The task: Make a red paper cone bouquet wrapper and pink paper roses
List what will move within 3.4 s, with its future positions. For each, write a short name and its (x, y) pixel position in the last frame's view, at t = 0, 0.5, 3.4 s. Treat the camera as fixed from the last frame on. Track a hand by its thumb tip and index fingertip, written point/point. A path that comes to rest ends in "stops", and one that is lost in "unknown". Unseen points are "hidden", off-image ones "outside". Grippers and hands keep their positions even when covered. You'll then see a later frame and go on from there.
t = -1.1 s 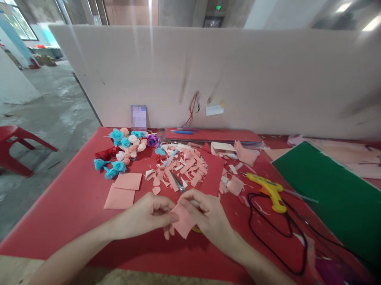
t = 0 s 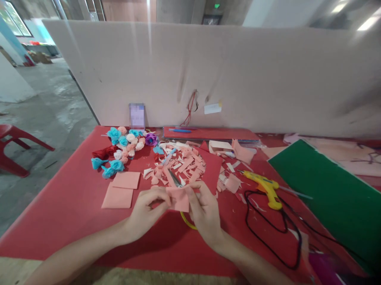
folded pink paper piece: (178, 199) (176, 194) (171, 206)
left hand: (171, 200)/(170, 207) (167, 193)/(167, 178) (175, 218)/(179, 215)
right hand: (187, 187)/(185, 195) (184, 194)/(187, 206) (178, 209)/(176, 208)

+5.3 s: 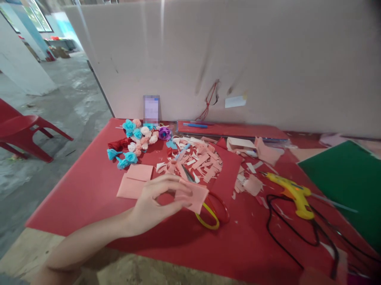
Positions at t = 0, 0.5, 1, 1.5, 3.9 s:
folded pink paper piece: (192, 196) (189, 191) (182, 179) (180, 178) (170, 171)
scissors with yellow and red handles: (199, 196) (199, 196) (198, 194) hidden (209, 199)
left hand: (189, 201)/(192, 196) (187, 196)/(189, 191) (181, 184)/(183, 175) (181, 184)/(180, 171) (181, 175)/(176, 193)

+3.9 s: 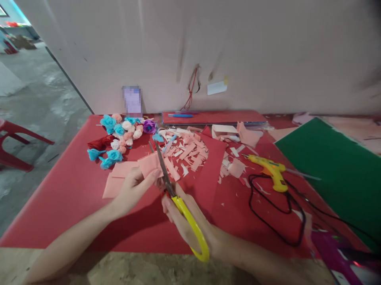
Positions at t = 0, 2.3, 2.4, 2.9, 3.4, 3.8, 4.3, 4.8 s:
folded pink paper piece: (151, 166) hidden (143, 168) (140, 167) (160, 190) (173, 196) (170, 183) (168, 197)
scissors with yellow and red handles: (174, 196) (182, 198) (181, 199) (180, 199) (194, 168) (192, 166) hidden hidden
right hand: (166, 198)/(163, 200) (172, 202)/(171, 202) (172, 203)/(171, 204) (168, 204)/(170, 206) (172, 185)/(181, 175) (175, 189)/(181, 175) (185, 173)/(191, 161) (174, 195)/(184, 179)

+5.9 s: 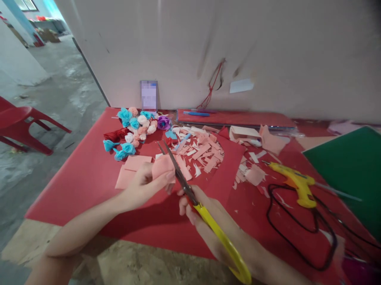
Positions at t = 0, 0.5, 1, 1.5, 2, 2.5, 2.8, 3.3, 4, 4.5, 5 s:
folded pink paper piece: (163, 169) (164, 169) (165, 167) (164, 164) (163, 160) (166, 166) (167, 168) (166, 165) (183, 193) (190, 195) (186, 189)
scissors with yellow and red handles: (195, 203) (199, 206) (203, 206) (204, 208) (205, 210) (201, 212) (202, 212) (200, 210) (213, 173) (241, 182) (226, 180)
left hand: (174, 172)/(168, 195) (176, 172)/(166, 195) (174, 169)/(162, 193) (168, 165)/(162, 187) (160, 160)/(166, 170) (167, 167)/(166, 178) (167, 169)/(175, 172) (165, 166)/(176, 161) (184, 198)/(187, 202) (190, 182)/(188, 220) (185, 192)/(177, 197)
right hand: (189, 212)/(182, 202) (187, 203)/(182, 202) (189, 203)/(185, 204) (191, 203)/(186, 205) (186, 204)/(184, 207) (187, 211)/(182, 205) (187, 206)/(182, 206) (186, 208)/(185, 209) (186, 191)/(191, 183) (199, 188)/(218, 178) (193, 190)/(206, 176)

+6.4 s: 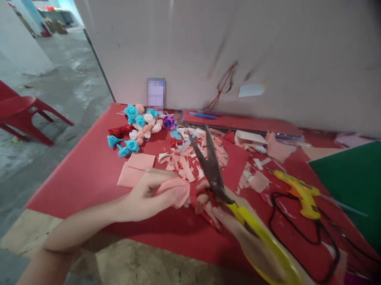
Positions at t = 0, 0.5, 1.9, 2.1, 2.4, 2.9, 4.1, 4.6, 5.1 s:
folded pink paper piece: (175, 192) (171, 188) (171, 190) (171, 192) (171, 193) (184, 202) (191, 184) (195, 194) (184, 169)
scissors with yellow and red handles: (224, 201) (216, 225) (217, 227) (217, 228) (217, 229) (227, 196) (253, 189) (250, 201) (235, 196)
left hand: (185, 187)/(178, 210) (183, 183)/(174, 205) (184, 187)/(170, 210) (184, 190)/(172, 212) (185, 190)/(172, 212) (195, 204)/(186, 219) (190, 189)/(189, 186) (189, 196)/(191, 195) (191, 175)/(191, 180)
right hand: (207, 205)/(199, 198) (204, 223)/(200, 236) (205, 221)/(189, 213) (202, 221)/(190, 214) (201, 223)/(195, 225) (197, 202)/(208, 188) (217, 196)/(218, 195) (207, 198)/(220, 188) (211, 192)/(204, 191)

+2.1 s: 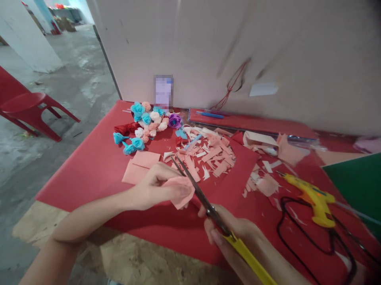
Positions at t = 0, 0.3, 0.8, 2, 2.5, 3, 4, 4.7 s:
folded pink paper piece: (179, 192) (179, 192) (192, 202) (200, 184) (203, 195) (193, 169) (172, 141) (183, 160)
scissors with yellow and red handles: (226, 230) (226, 232) (238, 199) (268, 193) (265, 205) (248, 199) (218, 209) (217, 212)
left hand: (193, 190)/(180, 212) (194, 190)/(179, 212) (203, 204)/(193, 220) (198, 189)/(197, 186) (197, 196)/(199, 196) (200, 175)/(200, 180) (177, 143)/(172, 147) (184, 164)/(184, 168)
right hand: (209, 222)/(197, 215) (207, 224)/(201, 226) (205, 203)/(217, 189) (227, 198)/(228, 197) (216, 200)/(231, 190) (221, 193)/(213, 192) (207, 207)/(185, 206) (206, 212)/(187, 210)

